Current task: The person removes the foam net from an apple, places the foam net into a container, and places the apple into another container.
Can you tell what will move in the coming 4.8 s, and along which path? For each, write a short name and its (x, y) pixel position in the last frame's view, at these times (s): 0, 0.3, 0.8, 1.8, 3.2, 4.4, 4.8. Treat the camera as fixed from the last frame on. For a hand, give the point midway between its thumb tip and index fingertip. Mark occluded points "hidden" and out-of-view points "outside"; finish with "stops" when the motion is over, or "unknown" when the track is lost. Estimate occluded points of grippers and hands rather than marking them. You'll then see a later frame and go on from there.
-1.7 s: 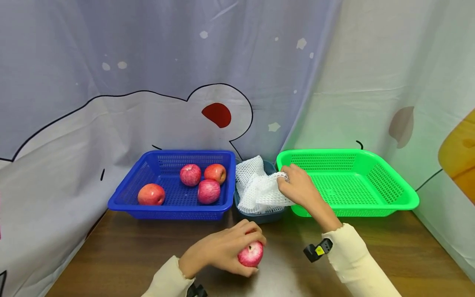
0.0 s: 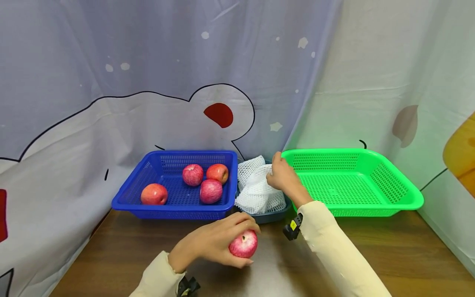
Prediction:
red apple: (243, 243) (241, 243) (239, 245) (233, 235) (224, 215) (223, 197) (218, 191)
left hand: (254, 246) (253, 245) (251, 248) (245, 238) (236, 217) (235, 201) (230, 195)
right hand: (271, 167) (268, 166) (263, 174) (266, 188) (264, 189) (266, 189) (267, 195)

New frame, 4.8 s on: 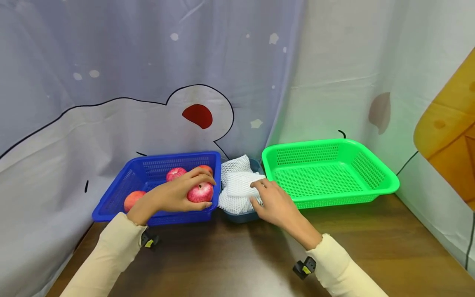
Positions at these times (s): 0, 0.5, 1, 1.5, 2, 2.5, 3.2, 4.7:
red apple: (200, 192) (195, 189) (188, 186) (182, 188) (180, 191) (172, 193) (168, 193) (167, 200)
left hand: (213, 195) (206, 191) (200, 190) (195, 190) (191, 193) (183, 197) (181, 195) (181, 191)
right hand: (251, 192) (252, 203) (253, 208) (252, 212) (254, 218) (254, 220) (256, 224) (268, 217)

